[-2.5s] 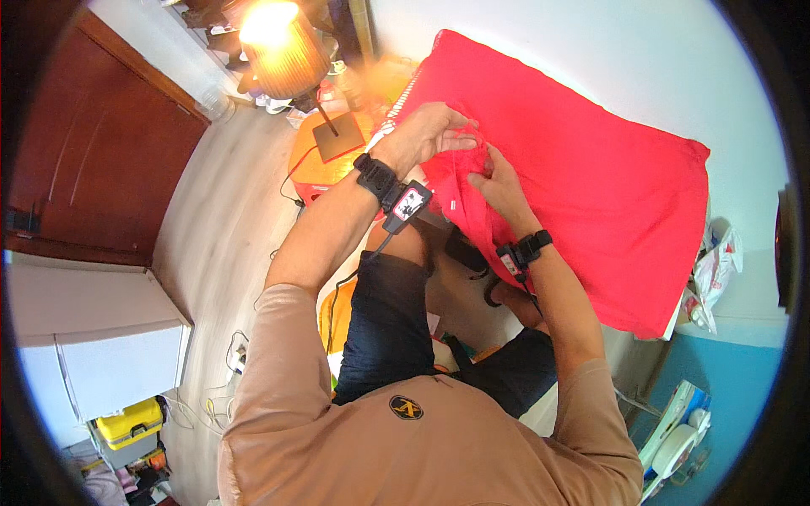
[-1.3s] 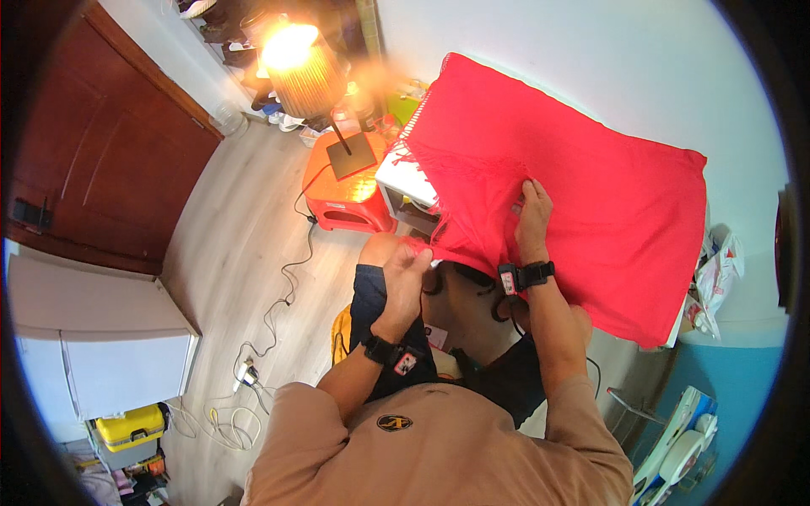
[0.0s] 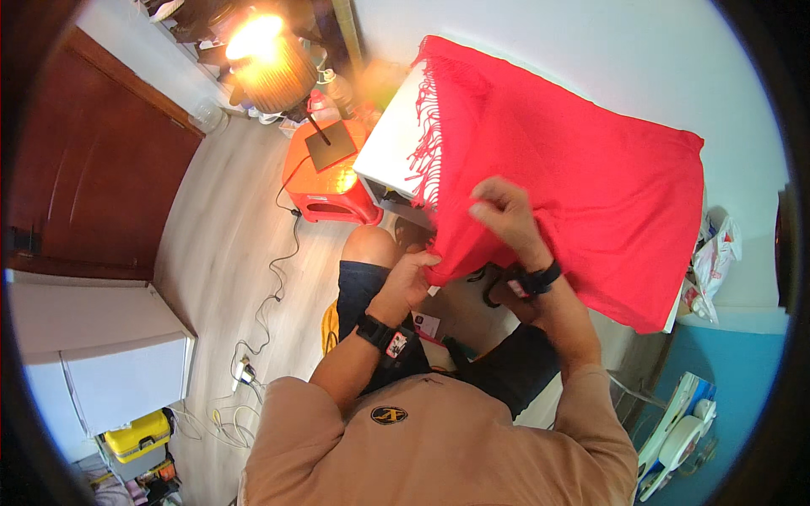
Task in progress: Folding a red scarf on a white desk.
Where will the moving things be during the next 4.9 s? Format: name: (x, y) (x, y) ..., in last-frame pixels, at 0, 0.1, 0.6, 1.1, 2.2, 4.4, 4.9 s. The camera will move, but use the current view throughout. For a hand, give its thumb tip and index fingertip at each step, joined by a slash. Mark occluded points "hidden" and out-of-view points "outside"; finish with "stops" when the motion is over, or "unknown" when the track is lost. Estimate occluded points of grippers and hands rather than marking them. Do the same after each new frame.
red fringed scarf: (557, 180) (556, 181) (552, 186) (558, 185) (620, 234) (595, 120) (611, 419)
left hand: (433, 254)/(444, 244) (432, 255)/(440, 244) (430, 255)/(441, 244) (433, 260)/(444, 251) (382, 95)/(393, 86) unknown
right hand: (477, 202)/(476, 199) (452, 232)/(451, 228) (461, 247)/(463, 247) (452, 278)/(440, 263) (633, 324)/(632, 323) unknown

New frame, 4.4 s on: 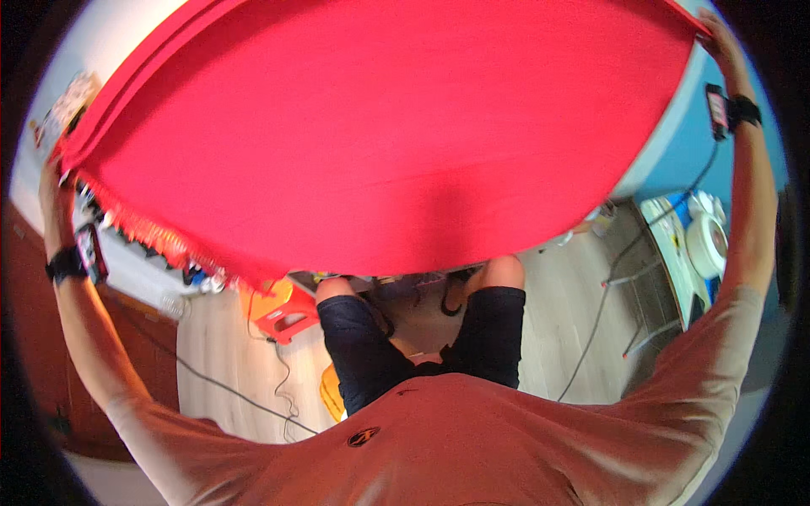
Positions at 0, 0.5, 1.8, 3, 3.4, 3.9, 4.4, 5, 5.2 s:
red fringed scarf: (386, 133) (425, 236) (381, 306) (329, 333) (406, 379) (423, 385) (432, 389) (427, 381) (426, 379)
left hand: (58, 155)/(62, 139) (116, 261)/(117, 246) (214, 300)/(213, 278) (92, 267)/(86, 238) (331, 215)/(342, 191) (373, 252)/(375, 225) (371, 233)/(379, 227) (377, 229)/(386, 230) (371, 218)/(380, 219)

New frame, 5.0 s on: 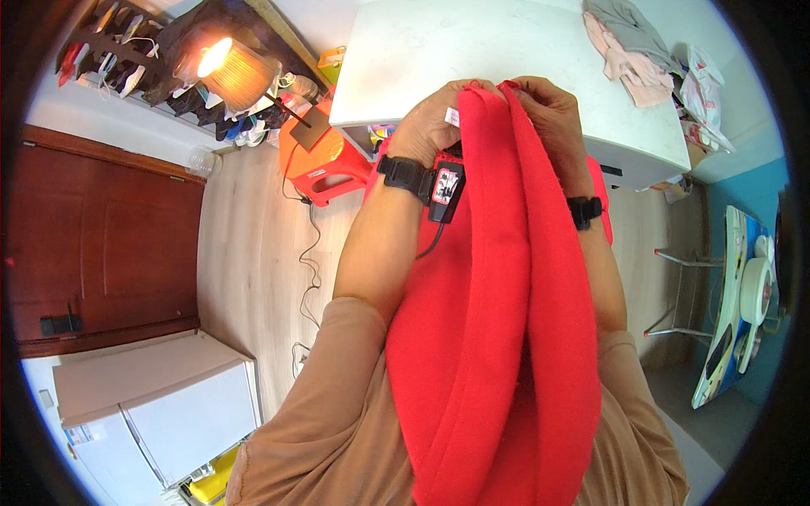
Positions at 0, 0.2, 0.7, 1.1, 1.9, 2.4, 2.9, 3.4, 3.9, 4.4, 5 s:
red fringed scarf: (500, 304) (500, 300) (498, 297) (504, 261) outside outside (597, 5) (521, 208) (483, 223) (474, 216) (484, 168)
left hand: (487, 99)/(498, 102) (481, 83)/(493, 88) (466, 60)/(477, 65) (431, 26)/(441, 26) unknown
right hand: (512, 90)/(505, 89) (505, 79)/(503, 73) (511, 68)/(497, 41) (582, 486)/(596, 453) unknown

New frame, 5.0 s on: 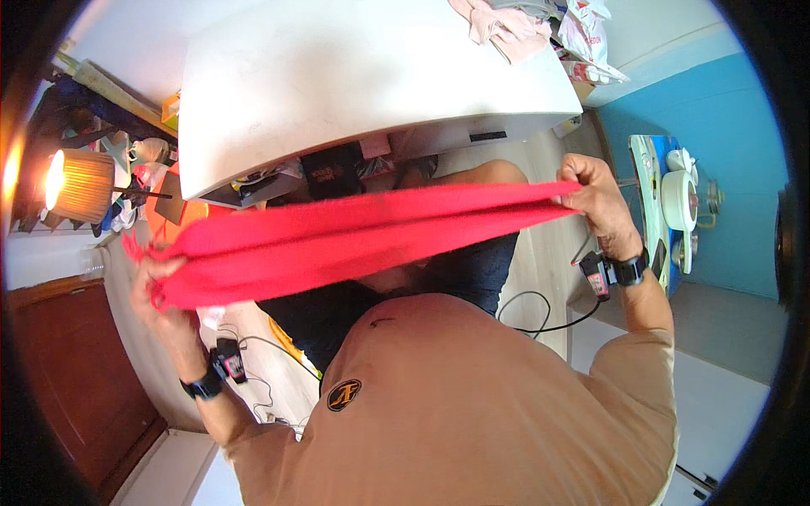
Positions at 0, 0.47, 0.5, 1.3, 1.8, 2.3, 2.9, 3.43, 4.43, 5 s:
red fringed scarf: (354, 238) (352, 137) (349, 111) (442, 54) (598, 79) (528, 9) (305, 94) (332, 79) (341, 58) (345, 63)
left hand: (175, 268)/(180, 268) (107, 137)/(112, 119) (100, 125)/(104, 106) unknown
right hand: (549, 201)/(573, 200) (607, 59)/(634, 74) (610, 51)/(633, 65) (704, 27)/(705, 36) (753, 139)/(747, 132) unknown

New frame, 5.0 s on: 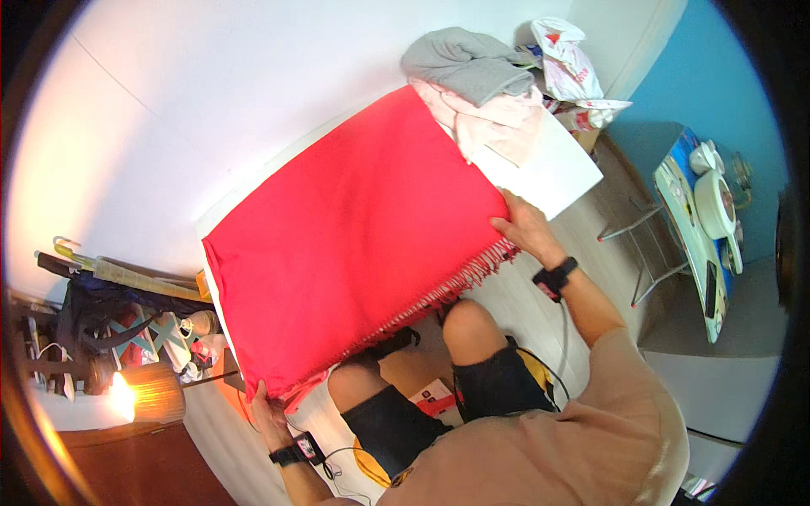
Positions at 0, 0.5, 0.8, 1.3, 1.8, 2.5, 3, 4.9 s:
red fringed scarf: (354, 240) (343, 230) (263, 249) (387, 458) (212, 174) (339, 257) (346, 247) (313, 269)
left hand: (260, 380)/(261, 372) (194, 354)/(196, 349) (51, 347)/(54, 337) (123, 440)/(124, 433) (34, 312)/(36, 303) (262, 379)/(260, 379) (198, 316)/(189, 322) (265, 380)/(269, 372)
right hand: (495, 217)/(501, 188) (492, 138)/(490, 129) outside (663, 146)/(665, 137) outside (519, 232)/(521, 224) (525, 240)/(526, 232) (527, 225)/(527, 219)

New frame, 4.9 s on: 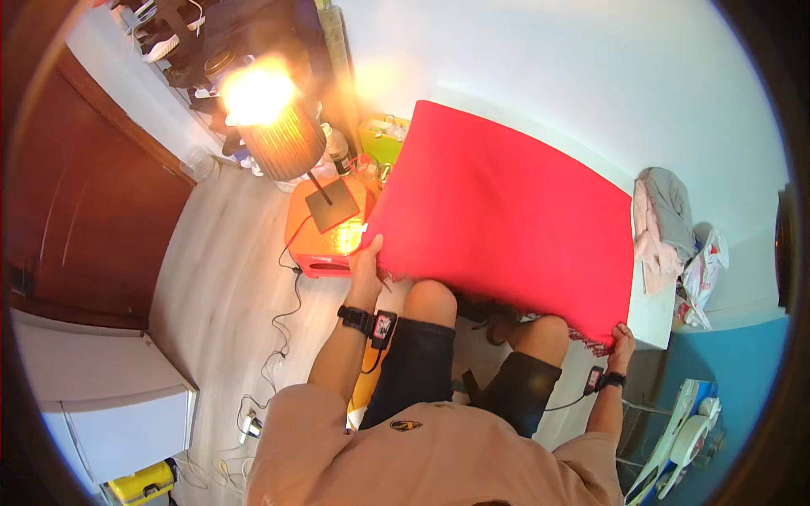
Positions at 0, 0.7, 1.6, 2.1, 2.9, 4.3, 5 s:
red fringed scarf: (506, 213) (526, 232) (523, 215) (526, 215) stops
left hand: (375, 237)/(380, 234) (353, 219)/(355, 211) (398, 142)/(400, 141) (404, 130)/(404, 135) (496, 212)/(498, 180) (516, 231)/(517, 200) (412, 213)/(428, 187)
right hand: (618, 328)/(620, 324) (641, 322)/(645, 319) (627, 240)/(626, 230) (631, 227)/(629, 227) (569, 239)/(577, 218) (549, 236)/(557, 209) (619, 286)/(624, 264)

